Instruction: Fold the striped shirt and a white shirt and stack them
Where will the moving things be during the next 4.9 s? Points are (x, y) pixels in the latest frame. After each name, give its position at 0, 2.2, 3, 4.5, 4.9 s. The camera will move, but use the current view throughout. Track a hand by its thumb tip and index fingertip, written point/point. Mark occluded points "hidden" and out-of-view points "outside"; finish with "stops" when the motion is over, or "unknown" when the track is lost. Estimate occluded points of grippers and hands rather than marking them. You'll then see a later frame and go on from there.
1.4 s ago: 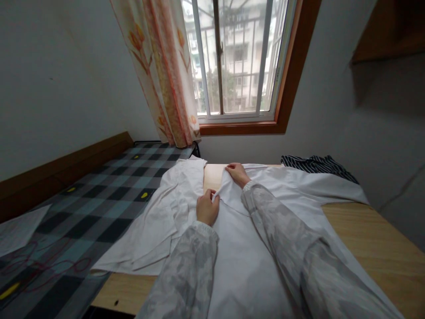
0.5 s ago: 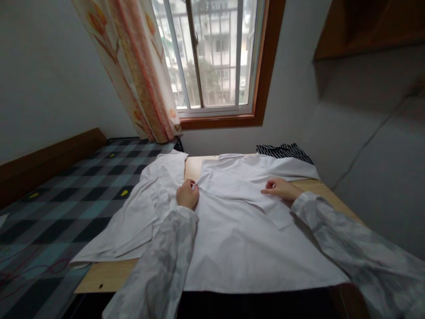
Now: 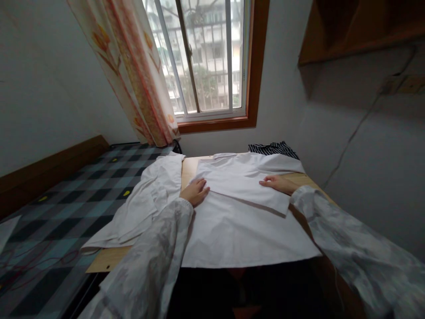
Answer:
white long-sleeved shirt: (238, 199) (228, 196) (228, 202) (236, 204) (236, 202)
right hand: (258, 185)/(264, 187) (238, 194)/(235, 181) (237, 194)/(239, 180) (289, 159)/(291, 163) (282, 155)/(285, 158)

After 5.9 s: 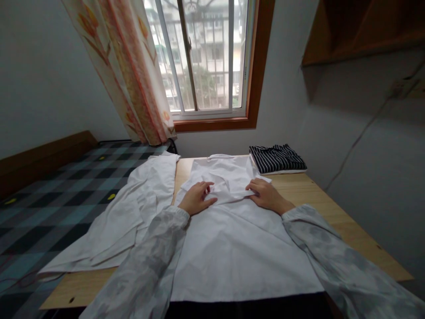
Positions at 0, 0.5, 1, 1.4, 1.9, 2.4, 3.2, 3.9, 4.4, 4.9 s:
left hand: (217, 200)/(216, 185) (227, 206)/(228, 177) (217, 184)/(215, 183) (197, 209)/(200, 207) (191, 183)/(184, 184) (184, 187)/(181, 188) (211, 197)/(201, 197) (194, 182)/(188, 184) (181, 180)/(180, 184) (191, 178)/(188, 181)
right hand: (250, 195)/(246, 193) (252, 192)/(248, 194) (255, 192)/(253, 191) (260, 192)/(256, 194) (259, 182)/(260, 177) (265, 181)/(263, 181) unknown

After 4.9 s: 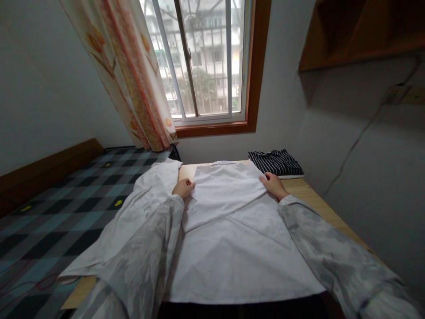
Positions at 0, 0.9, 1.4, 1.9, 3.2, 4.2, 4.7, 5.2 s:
white long-sleeved shirt: (231, 217) (223, 218) (219, 216) (221, 214) (219, 214) stops
left hand: (194, 184)/(191, 187) (193, 176)/(188, 180) (183, 175)/(182, 177) (204, 182)/(200, 183) (193, 196)/(189, 199) (191, 195)/(189, 196) (191, 200)/(180, 205) (189, 208)/(176, 209)
right hand: (260, 178)/(261, 180) (245, 171)/(248, 173) (245, 166)/(246, 166) (246, 167)/(245, 162) (242, 176)/(243, 171) (238, 185)/(238, 176) (232, 181)/(236, 171) (238, 177)/(240, 170)

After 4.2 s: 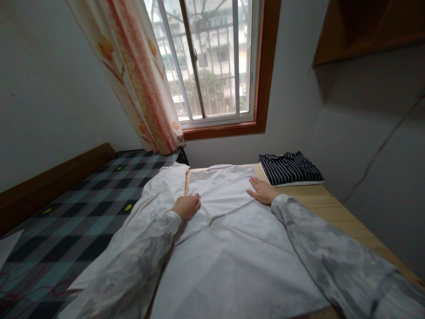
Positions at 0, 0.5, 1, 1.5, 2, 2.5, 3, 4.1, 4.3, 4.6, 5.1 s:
left hand: (199, 201)/(197, 202) (199, 207)/(188, 212) (197, 217)/(184, 217) (201, 225)/(189, 227) (196, 214)/(183, 215) (196, 188)/(194, 192) (191, 184)/(190, 189) (228, 220)/(230, 202) (227, 224)/(229, 205) (219, 215)/(217, 201) (213, 224)/(210, 206)
right hand: (248, 191)/(249, 180) (242, 186)/(245, 175) (248, 182)/(250, 174) (251, 182)/(252, 175) (254, 186)/(254, 179) (258, 180)/(257, 178) (261, 179)/(258, 176) (241, 210)/(238, 194) (247, 209)/(246, 193) (256, 203)/(258, 188) (265, 215)/(263, 195)

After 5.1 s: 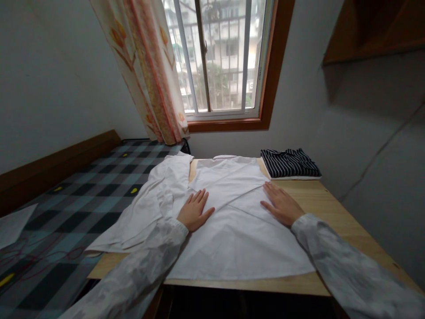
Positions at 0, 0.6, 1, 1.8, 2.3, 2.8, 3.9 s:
white long-sleeved shirt: (234, 206) (232, 200) (232, 200) (239, 199) (243, 200) (243, 200) (237, 190)
left hand: (213, 207)/(210, 193) (206, 195)/(201, 186) (194, 198)/(188, 194) (216, 193)/(217, 188) (234, 203)/(234, 195) (225, 225)/(214, 219) (217, 203)/(215, 201)
right hand: (261, 202)/(261, 186) (257, 203)/(253, 190) (258, 203)/(254, 190) unknown

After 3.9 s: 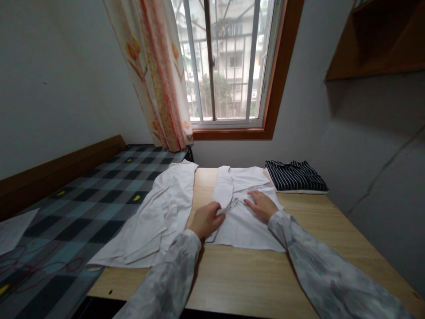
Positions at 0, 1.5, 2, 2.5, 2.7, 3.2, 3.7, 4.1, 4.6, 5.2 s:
white long-sleeved shirt: (244, 202) (249, 205) (249, 206) (248, 206) (247, 206) (246, 206) (246, 206) (246, 206) (243, 209) (243, 213)
left hand: (223, 215)/(221, 214) (233, 241)/(234, 213) (223, 235)/(230, 216) (216, 233)/(214, 233) (212, 236)/(209, 237) (209, 241)/(203, 245) (219, 235)/(208, 242) (224, 205)/(217, 209) (218, 210)/(213, 217) (218, 199)/(214, 202)
right hand: (245, 200)/(246, 194) (236, 188)/(241, 190) (237, 187)/(241, 188) (237, 194)/(240, 192) (240, 203)/(242, 200) (241, 202)/(247, 209) (240, 203)/(250, 209) (239, 205)/(252, 212) (232, 208)/(232, 194) (233, 214)/(231, 199)

